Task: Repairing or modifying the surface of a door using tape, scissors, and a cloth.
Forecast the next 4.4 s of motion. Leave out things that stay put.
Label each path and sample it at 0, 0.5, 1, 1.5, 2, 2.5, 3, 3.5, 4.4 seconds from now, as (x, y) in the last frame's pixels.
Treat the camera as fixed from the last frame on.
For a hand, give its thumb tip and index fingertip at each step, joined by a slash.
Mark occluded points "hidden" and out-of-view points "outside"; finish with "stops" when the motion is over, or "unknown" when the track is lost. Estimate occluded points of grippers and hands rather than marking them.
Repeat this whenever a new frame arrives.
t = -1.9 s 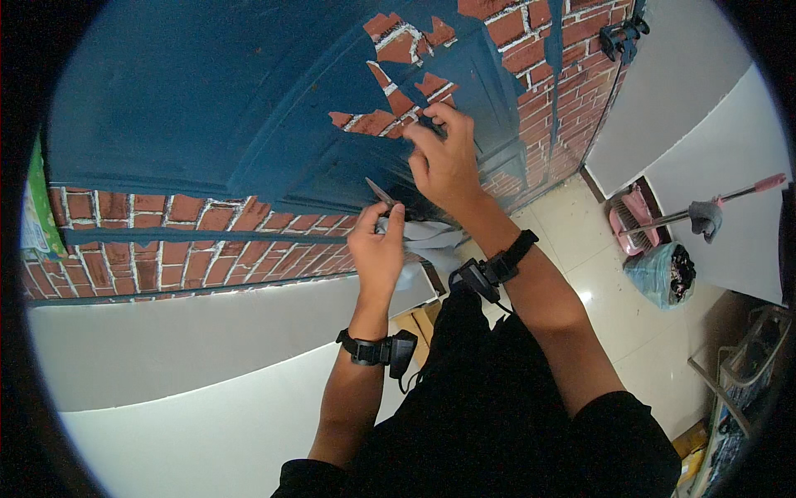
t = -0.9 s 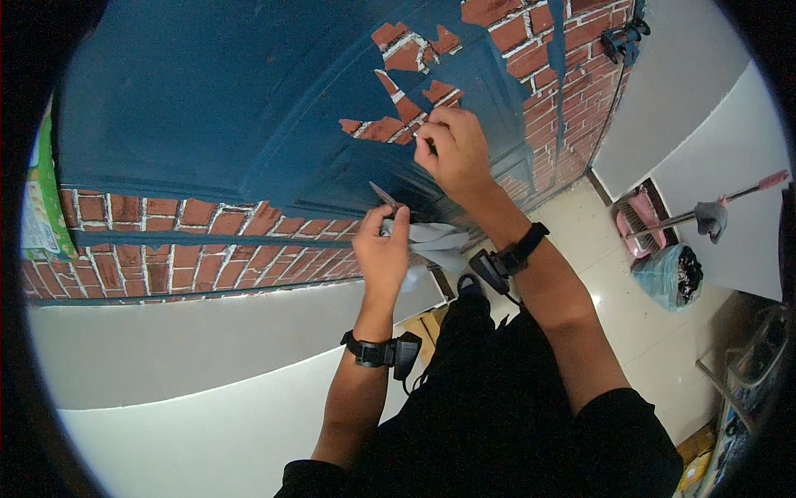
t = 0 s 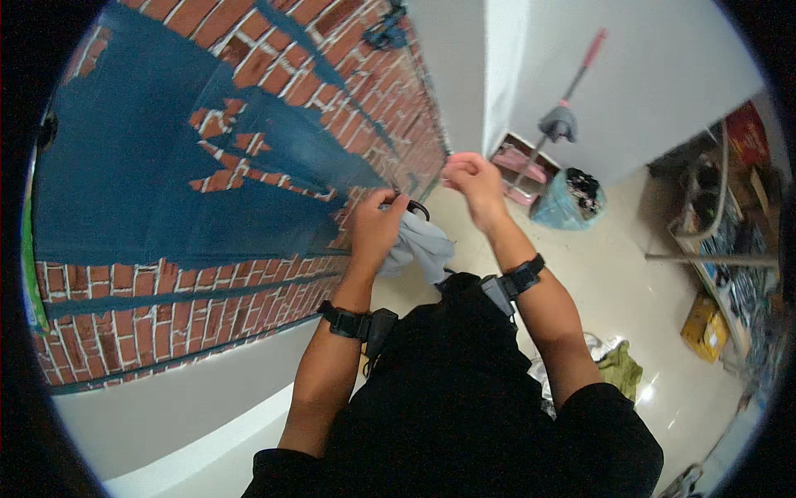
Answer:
black-handled scissors: (408, 204) (531, 243) (564, 203) (601, 169) (587, 156) (424, 215) (323, 361) (319, 319) (324, 237)
light gray cloth: (420, 247) (536, 300) (571, 260) (612, 227) (602, 218) (447, 243) (257, 156) (269, 198) (320, 212)
left hand: (404, 193)/(397, 195) (540, 246)/(533, 246) (571, 205)/(561, 209) (611, 174)/(599, 181) (595, 164)/(586, 171) (399, 221)/(414, 222) (304, 362)/(312, 357) (302, 313)/(310, 307) (311, 226)/(308, 204)
right hand: (448, 169)/(449, 157) (610, 206)/(613, 195) (637, 170)/(638, 169) (637, 161)/(637, 148) (633, 147)/(627, 150) (436, 248)/(436, 184) (254, 146)/(240, 130) (289, 205)/(273, 208) (332, 247)/(324, 228)

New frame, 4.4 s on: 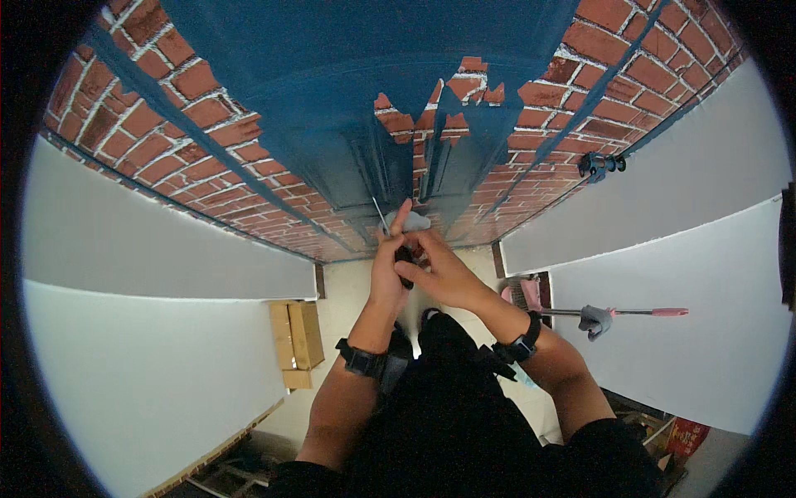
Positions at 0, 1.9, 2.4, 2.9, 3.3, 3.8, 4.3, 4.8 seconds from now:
black-handled scissors: (397, 247) (679, 232) (453, 129) (446, 129) (435, 125) stops
light gray cloth: (413, 223) (334, 215) (357, 203) (355, 200) (369, 201) (377, 203) stops
left hand: (396, 228)/(408, 202) (321, 186)/(321, 180) (365, 155)/(384, 148) (367, 143)/(388, 142) (400, 146)/(414, 130) stops
right hand: (398, 266)/(403, 239) (673, 237)/(678, 226) (466, 129)/(452, 125) (459, 128)/(446, 125) (450, 127)/(438, 122) (447, 130)/(433, 122) stops

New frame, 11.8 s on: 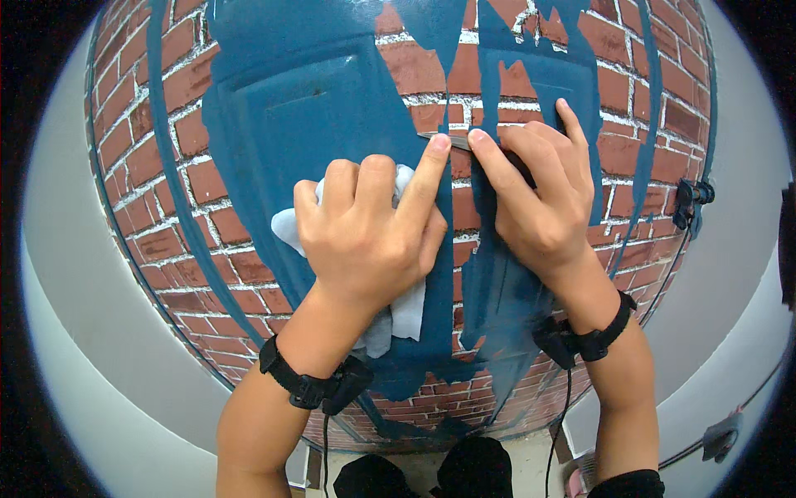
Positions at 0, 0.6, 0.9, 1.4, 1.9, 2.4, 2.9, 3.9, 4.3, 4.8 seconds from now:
black-handled scissors: (465, 143) (464, 148) (465, 150) (456, 189) (485, 222) (417, 234) (332, 210) (318, 158) stops
light gray cloth: (396, 314) (395, 313) (395, 313) (394, 309) (402, 318) (376, 335) (330, 348) (292, 296) (302, 293) (303, 297)

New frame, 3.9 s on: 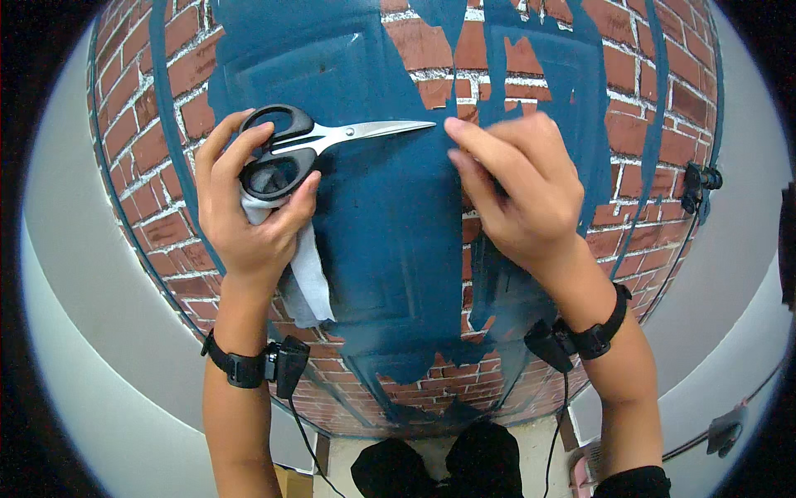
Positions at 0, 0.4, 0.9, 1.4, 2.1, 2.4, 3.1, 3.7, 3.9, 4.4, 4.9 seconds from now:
black-handled scissors: (328, 136) (331, 136) (331, 132) (326, 134) (322, 133) (328, 135) (321, 135) (324, 138) (324, 142) (325, 150) (323, 155)
light gray cloth: (302, 274) (313, 270) (314, 275) (317, 277) (322, 278) (321, 279) (323, 280) (331, 284) (336, 290) (344, 292) (348, 296)
left hand: (312, 167)/(266, 120) (317, 166)/(269, 117) (316, 168)/(274, 114) (309, 170)/(266, 119) (307, 165)/(267, 119) (302, 169)/(267, 121) (303, 167)/(263, 123) (306, 172)/(265, 131) (296, 177)/(262, 137) (304, 183)/(268, 146) (307, 186)/(270, 149)
right hand: (463, 153)/(454, 129) (444, 137)/(444, 122) (436, 153)/(435, 122) (423, 164)/(422, 119) unknown

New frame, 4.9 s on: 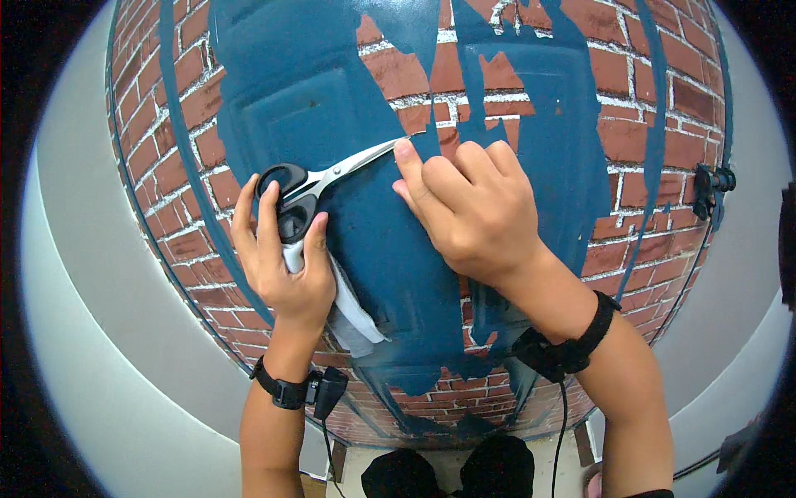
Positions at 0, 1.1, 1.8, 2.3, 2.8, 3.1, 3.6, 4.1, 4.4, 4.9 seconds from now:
black-handled scissors: (321, 181) (378, 227) (447, 247) (435, 218) (434, 225) (433, 229) stops
light gray cloth: (348, 310) (402, 354) (394, 390) (379, 315) (371, 330) stops
left hand: (310, 208)/(274, 176) (347, 267)/(341, 239) (409, 282)/(431, 299) (449, 298)/(406, 188) (460, 308)/(417, 176) (458, 305)/(418, 171) (459, 300)/(417, 172) (460, 300)/(417, 173) (459, 296)/(416, 172) (459, 302)/(424, 178)
right hand: (408, 187)/(410, 146) (407, 270)/(436, 221) (460, 260)/(432, 228) (461, 244)/(445, 216) (469, 244)/(440, 207) (476, 237)/(444, 200) (477, 238)/(442, 202) (471, 236)/(442, 201) (470, 235)/(441, 199) (474, 241)/(444, 206)

